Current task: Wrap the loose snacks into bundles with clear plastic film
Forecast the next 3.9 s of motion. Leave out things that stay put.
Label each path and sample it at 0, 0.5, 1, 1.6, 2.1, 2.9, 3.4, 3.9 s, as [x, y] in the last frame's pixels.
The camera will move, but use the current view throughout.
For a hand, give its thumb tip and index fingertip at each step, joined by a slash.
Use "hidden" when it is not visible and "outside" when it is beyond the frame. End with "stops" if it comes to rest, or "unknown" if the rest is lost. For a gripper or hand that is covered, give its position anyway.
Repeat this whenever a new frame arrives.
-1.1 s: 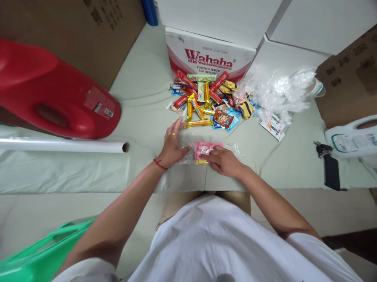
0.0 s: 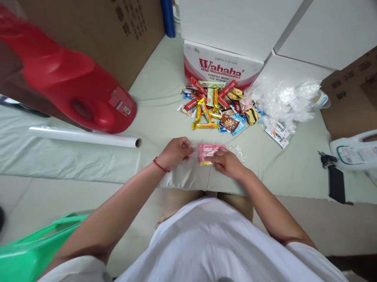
pink Nabati wafer packs: [210, 154] [215, 152] [215, 153] [210, 150] [217, 153] [214, 157] [213, 149] [246, 155]
clear plastic film sheet: [212, 154] [224, 153] [226, 157] [211, 150] [218, 152] [214, 157] [213, 149] [246, 155]
left hand: [195, 149]/[190, 149] [212, 157]/[216, 155] [214, 159]/[216, 156] [214, 161]/[218, 160] [211, 157]/[218, 148] [214, 164]/[216, 147] [214, 155]/[214, 146] [219, 161]/[221, 172]
right hand: [214, 161]/[204, 160] [234, 148]/[229, 145] [235, 152]/[240, 155] [214, 148]/[210, 149] [206, 171]/[205, 156] [213, 165]/[213, 147] [233, 163]/[229, 156] [242, 161]/[240, 155]

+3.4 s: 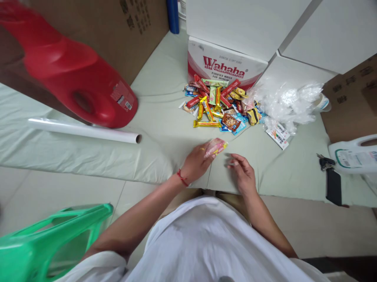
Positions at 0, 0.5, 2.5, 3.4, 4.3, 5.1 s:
pink Nabati wafer packs: [214, 148] [247, 155] hidden hidden hidden hidden
clear plastic film sheet: [214, 148] [247, 155] hidden hidden hidden hidden
left hand: [215, 154]/[215, 145] [220, 160]/[221, 171] [179, 166]/[182, 163] [232, 159]/[228, 154] [220, 149]/[215, 150] [222, 154]/[216, 141]
right hand: [234, 162]/[229, 155] [242, 161]/[240, 155] [332, 107]/[328, 110] [231, 152]/[229, 151] [238, 155]/[237, 156] [236, 153]/[231, 153]

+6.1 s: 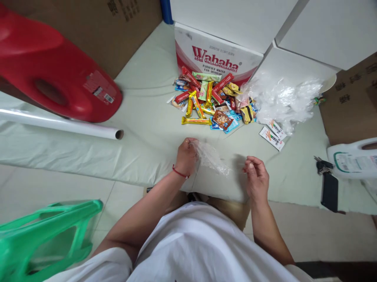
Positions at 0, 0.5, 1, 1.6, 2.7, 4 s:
clear plastic film sheet: [211, 157] [215, 166] [223, 166] [221, 165] [236, 172] [223, 160]
left hand: [198, 144]/[197, 142] [208, 154]/[204, 152] [216, 153]/[210, 163] [199, 143]/[200, 152] [210, 178]/[221, 181] [210, 161]/[210, 160]
right hand: [248, 165]/[247, 158] [243, 152]/[242, 157] [263, 146]/[262, 146] [242, 154]/[248, 149] [253, 163]/[258, 152] [211, 130]/[211, 130]

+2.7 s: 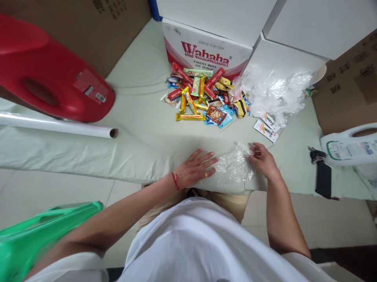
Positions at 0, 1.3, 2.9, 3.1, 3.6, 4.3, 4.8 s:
clear plastic film sheet: [232, 165] [218, 154] [217, 158] stops
brown snack packets: [216, 115] [216, 115] hidden [241, 91] [200, 111] [222, 82] [215, 84]
left hand: [205, 172]/[216, 174] [204, 155]/[205, 155] [200, 150]/[199, 133] unknown
right hand: [248, 155]/[252, 144] [205, 125]/[205, 126] unknown

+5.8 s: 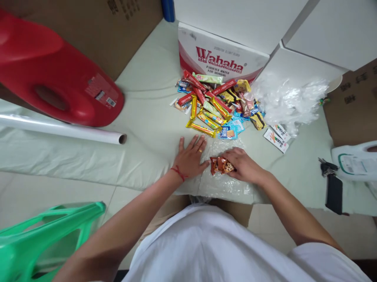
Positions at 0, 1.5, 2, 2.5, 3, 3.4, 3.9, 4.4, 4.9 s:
clear plastic film sheet: [224, 171] [219, 169] [221, 160] [217, 158] [229, 159] [228, 158] [228, 156] [225, 157] [226, 158]
left hand: [209, 160]/[207, 141] [193, 192]/[201, 194] [192, 174]/[195, 174] [193, 156]/[186, 164] [223, 161]/[226, 152] [221, 156]/[220, 156] [224, 166]/[228, 167] [224, 185]/[230, 179] [226, 165]/[223, 170]
right hand: [226, 172]/[219, 158] [244, 198]/[240, 195] [253, 179]/[248, 178] [241, 157]/[248, 165] [241, 158]/[247, 166] [241, 158]/[246, 165] [251, 172]/[252, 177] [252, 167]/[251, 171] [249, 163]/[252, 170]

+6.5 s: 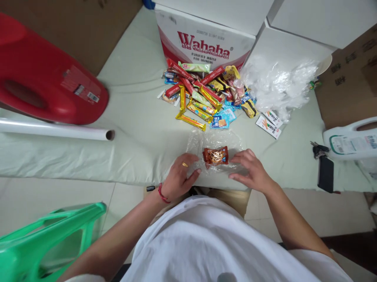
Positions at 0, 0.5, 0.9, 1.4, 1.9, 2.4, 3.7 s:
left hand: [199, 169]/[199, 159] [196, 167]/[194, 169] [192, 156]/[189, 163] [189, 143]/[187, 145] [221, 194]/[230, 195] [215, 164]/[221, 159] [198, 151]/[205, 150]
right hand: [229, 174]/[229, 162] [236, 165]/[231, 166] [226, 152]/[222, 155] [221, 152]/[223, 155] [220, 155]/[225, 160] [223, 131]/[223, 132] [216, 167]/[206, 165]

